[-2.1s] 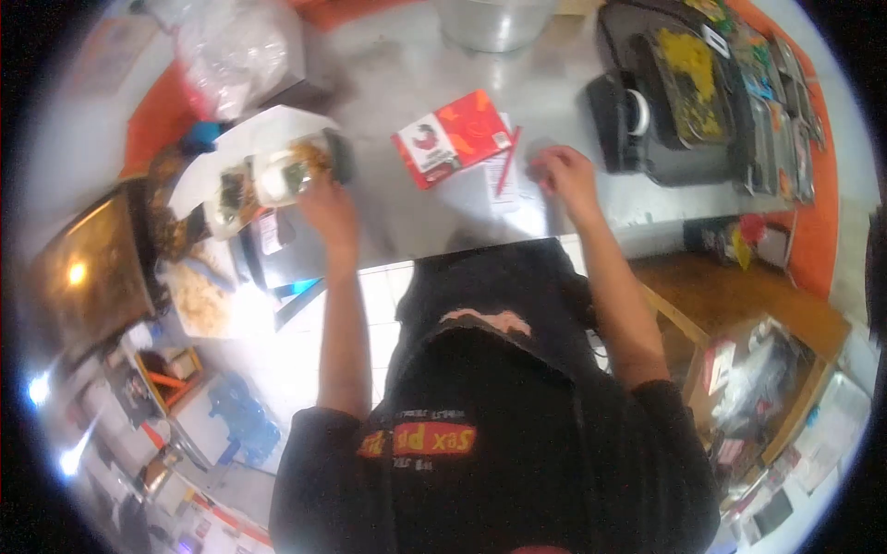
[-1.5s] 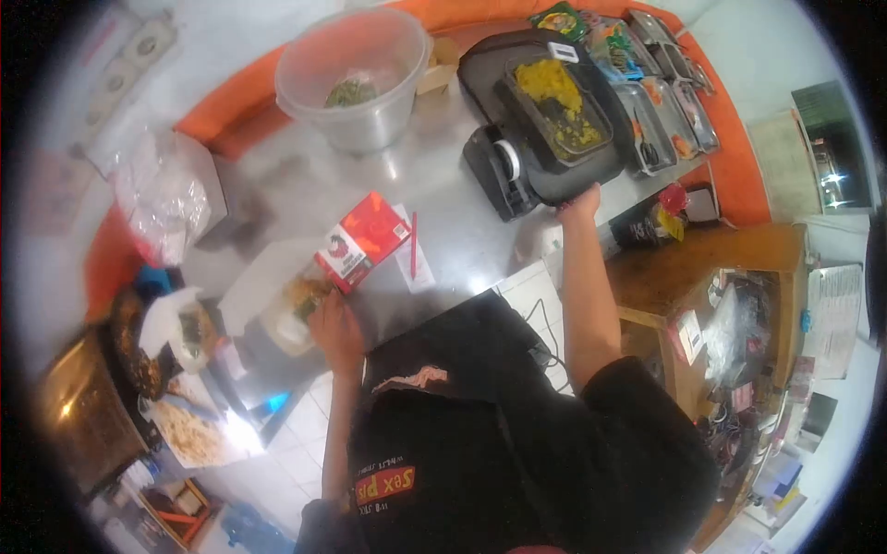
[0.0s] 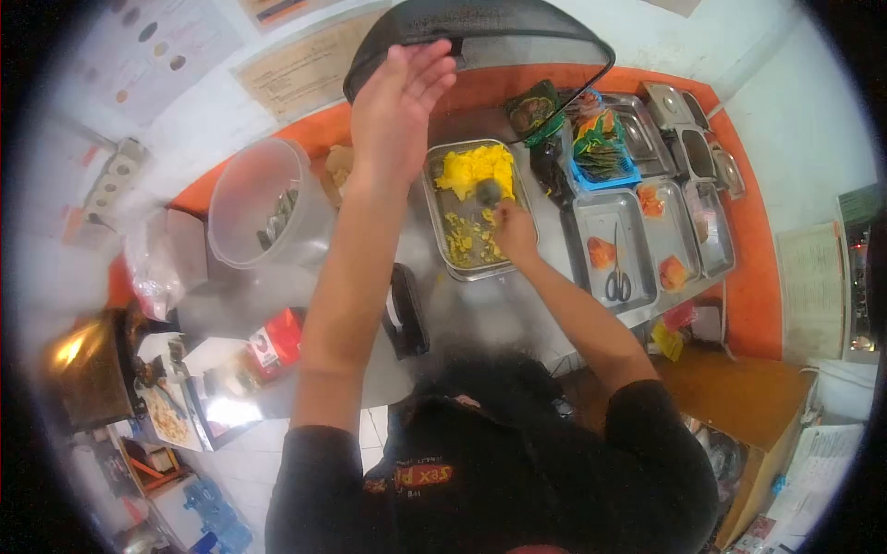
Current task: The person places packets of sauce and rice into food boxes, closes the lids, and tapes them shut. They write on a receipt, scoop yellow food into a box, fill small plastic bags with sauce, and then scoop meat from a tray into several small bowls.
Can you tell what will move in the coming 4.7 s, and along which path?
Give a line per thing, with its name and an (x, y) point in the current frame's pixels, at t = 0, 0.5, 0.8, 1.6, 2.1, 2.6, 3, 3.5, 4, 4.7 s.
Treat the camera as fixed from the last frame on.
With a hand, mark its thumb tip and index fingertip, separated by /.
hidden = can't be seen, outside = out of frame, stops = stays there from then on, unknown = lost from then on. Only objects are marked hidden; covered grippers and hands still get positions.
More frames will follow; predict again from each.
dark serving spoon: (489, 194) (501, 196) (493, 206) (461, 257) (481, 222) (254, 371) (226, 365) (419, 260) (531, 210) hidden
portion of scrambled egg: hidden hidden hidden hidden (482, 214) (261, 359) (235, 371) (244, 361) (244, 361) hidden
left hand: (392, 48)/(421, 46) (474, 269)/(470, 259) (475, 276)/(469, 273) (474, 281)/(436, 241) (409, 337)/(392, 310) (282, 411)/(273, 402) (240, 423)/(233, 417) (253, 382)/(242, 371) (463, 308)/(456, 286) (702, 264)/(701, 249)
right hand: (495, 214)/(497, 213) (515, 226)/(514, 220) (509, 219)/(513, 219) (482, 257)/(482, 262) (508, 226)/(506, 230) (284, 355)/(288, 358) (251, 366)/(248, 359) (429, 275)/(425, 274) (687, 236)/(691, 231) (720, 246)/(720, 242)

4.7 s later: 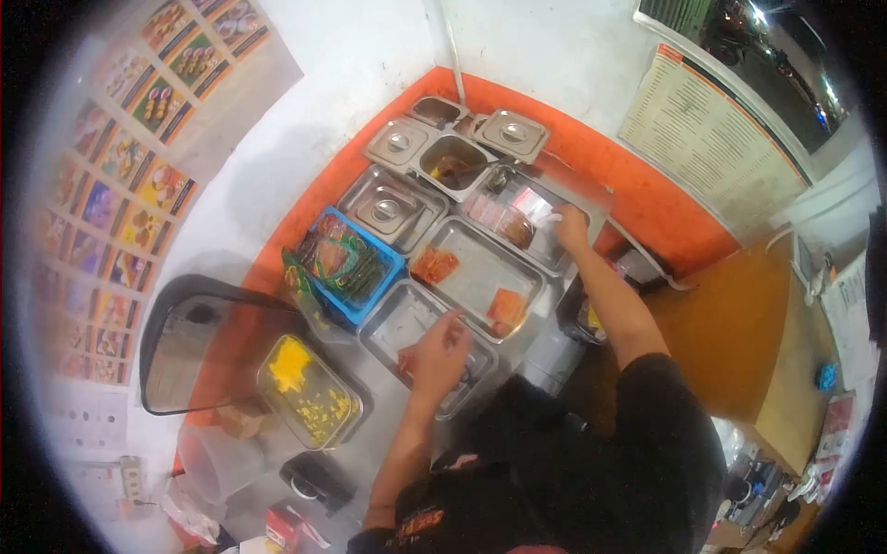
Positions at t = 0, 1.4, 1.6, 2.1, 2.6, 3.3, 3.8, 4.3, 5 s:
small clear plastic bag: (541, 212) (556, 176) (570, 184) (564, 170) (538, 162) (474, 173) (457, 177) (466, 177) (466, 166)
left hand: (463, 335)/(458, 315) (560, 181)/(559, 188) (577, 193)/(574, 196) (569, 173)/(565, 181) (554, 184)/(542, 153) (488, 179)/(456, 152) (474, 187)/(439, 160) (479, 187)/(448, 158) (481, 178)/(451, 148)
right hand: (555, 220)/(555, 215) (568, 172)/(564, 176) (575, 192)/(578, 194) (562, 176)/(562, 171) (535, 162)/(541, 161) (478, 112)/(474, 105) (443, 100)/(443, 103) (435, 105)/(435, 109) (446, 95)/(442, 99)

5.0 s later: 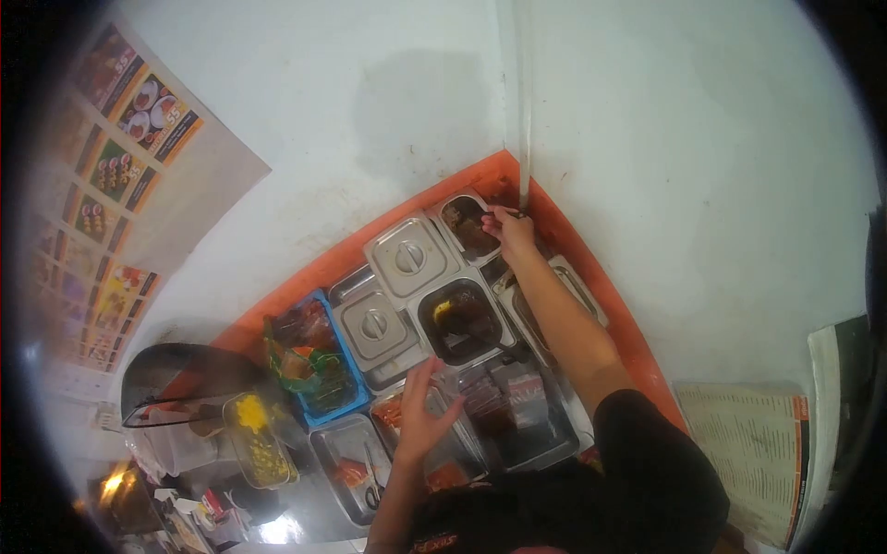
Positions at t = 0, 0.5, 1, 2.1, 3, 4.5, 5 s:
small clear plastic bag: (443, 384) (431, 254) (451, 215) (456, 207) (451, 300) outside outside
black-handled sauce spoon: (496, 213) (503, 206) (503, 209) (514, 206) hidden hidden hidden
left hand: (457, 401)/(434, 355) (453, 263)/(414, 220) (470, 226)/(423, 184) (473, 210)/(431, 178) (432, 312)/(391, 274) outside outside
right hand: (495, 207)/(489, 208) (527, 201)/(518, 202) (531, 208)/(520, 203) (530, 221)/(521, 213) (488, 288)/(487, 281) outside outside

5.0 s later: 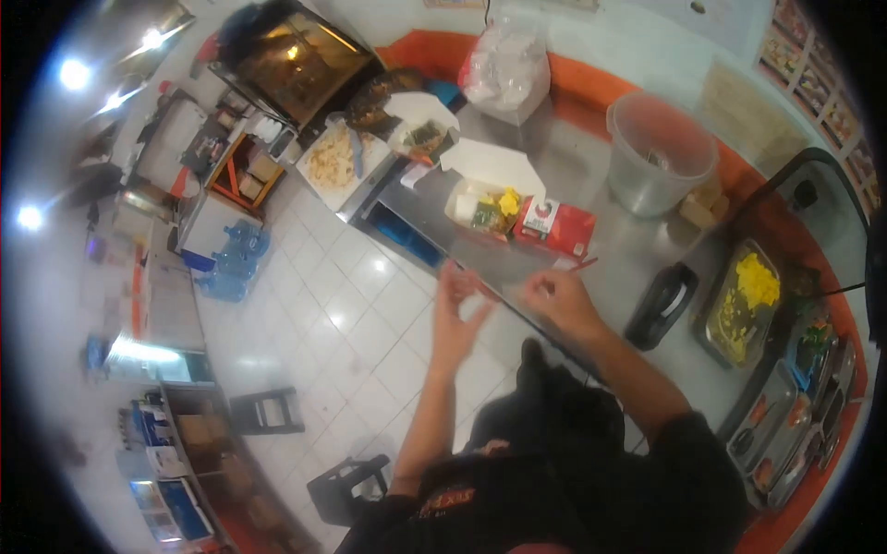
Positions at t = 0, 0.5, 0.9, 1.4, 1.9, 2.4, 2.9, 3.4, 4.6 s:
red takeaway box with rice meal: (485, 206) (483, 203) (465, 211) (476, 218) (467, 220) (472, 226) (471, 222) (471, 212) (542, 205)
left hand: (490, 302)/(462, 263) (443, 170)/(433, 148) (420, 199)/(421, 190) (432, 201)/(428, 200) (427, 208)/(430, 190) (424, 225)/(435, 204) (453, 233)/(464, 196) (460, 227)/(468, 192) (532, 214)/(539, 172)
right hand: (528, 291)/(529, 289) (532, 185)/(540, 178) (496, 207)/(504, 207) (491, 223)/(502, 225) (463, 223)/(488, 207) (474, 251)/(486, 225) (477, 238)/(479, 230) (664, 323)/(677, 331) (608, 284)/(612, 286)

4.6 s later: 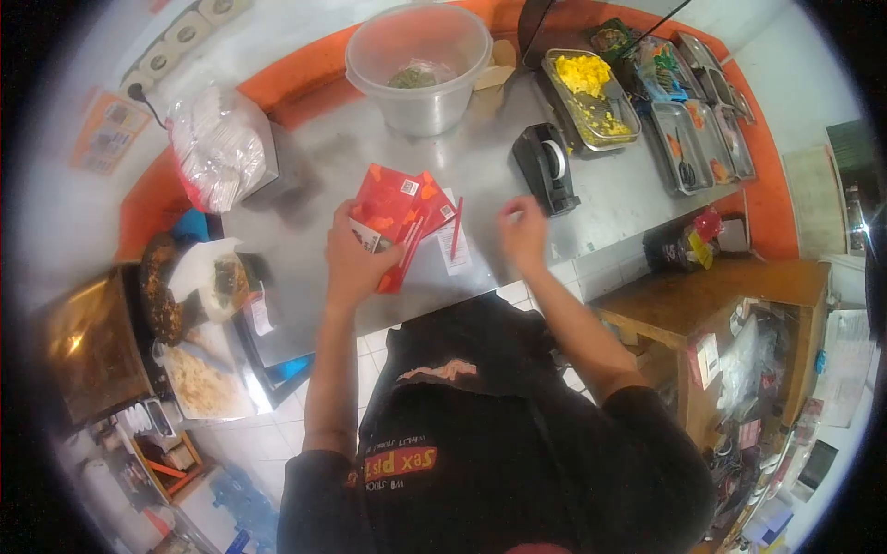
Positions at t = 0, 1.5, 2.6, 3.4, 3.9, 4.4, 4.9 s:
red takeaway box with rice meal: (387, 222) (406, 200) stops
white paper receipt: (455, 247) (466, 248) (397, 206) (408, 194) (408, 195) hidden hidden
red pen: (456, 229) (503, 220) (500, 206) (515, 203) (524, 200) stops
orange sauce packet: hidden (675, 147) (675, 147) (675, 147) (675, 147) (667, 144) (707, 134)
orange sauce packet: hidden hidden hidden hidden hidden (661, 148) (700, 144)
left hand: (400, 245)/(357, 203) (459, 246)/(458, 242) (373, 226)/(377, 202) (410, 197)/(395, 194) (408, 214)/(392, 181) (473, 157)/(454, 121) (702, 128)/(697, 122)
right hand: (504, 212)/(509, 210) (506, 212)/(502, 212) (501, 205)/(497, 206) (435, 181)/(441, 167) (677, 176)/(676, 171) (672, 142)/(669, 135) (712, 136)/(710, 131)

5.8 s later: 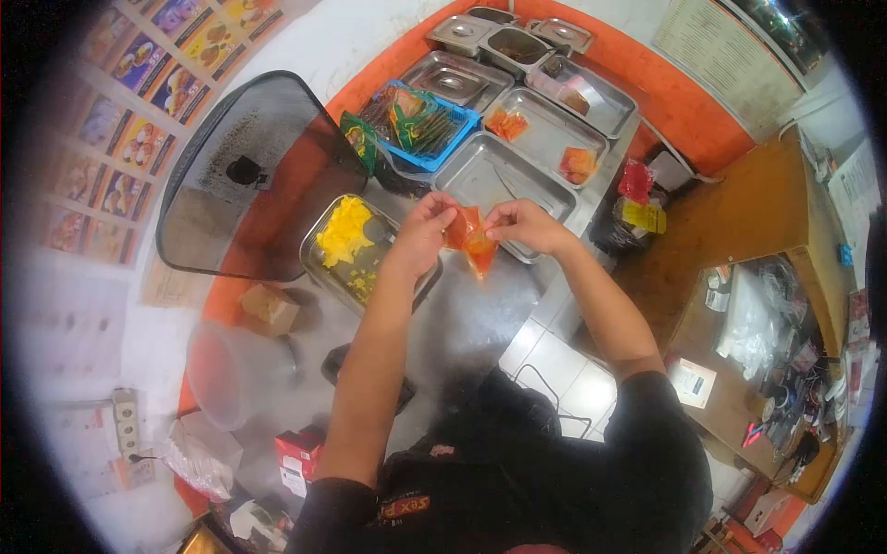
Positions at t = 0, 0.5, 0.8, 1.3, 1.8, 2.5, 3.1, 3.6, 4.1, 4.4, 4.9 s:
red takeaway box with rice meal: (297, 460) (297, 460) (297, 460) (297, 460) (297, 460) (297, 460) (297, 460) (301, 470) (327, 499) (408, 480) (509, 303)
closed red takeaway box: (324, 459) (324, 459) (324, 459) (324, 459) (324, 459) (324, 459) (324, 459) (322, 478) (352, 508) (402, 447) (496, 314)
white paper receipt: (299, 458) (299, 458) (299, 458) (299, 458) (299, 458) (299, 458) (299, 458) (308, 460) (335, 492) (430, 469) hidden
orange sauce packet: (463, 227) (455, 229) (462, 236) (480, 234) (437, 233) (289, 431) (297, 473) (299, 475) (321, 503) (398, 474) (516, 301)
orange sauce packet: (481, 253) (489, 250) (495, 247) (520, 240) (513, 221) (498, 198) stops
left hand: (453, 211)/(452, 205) (438, 216)/(434, 210) (446, 223)/(452, 212) (484, 239)/(482, 234) (427, 228)/(428, 225) (271, 442)/(273, 436) (284, 499)/(287, 492) (286, 491)/(288, 473) (296, 510)/(300, 489) (358, 473)/(378, 450) (403, 433)/(401, 418)
right hand: (490, 238)/(485, 232) (494, 233)/(493, 230) (498, 227)/(498, 226) (505, 221)/(503, 218) (514, 206)/(514, 202) (531, 211)/(531, 204) (319, 418)/(316, 406) (309, 452)/(319, 431) (347, 508)/(350, 468) (444, 501)/(456, 439) (536, 325)/(528, 308)

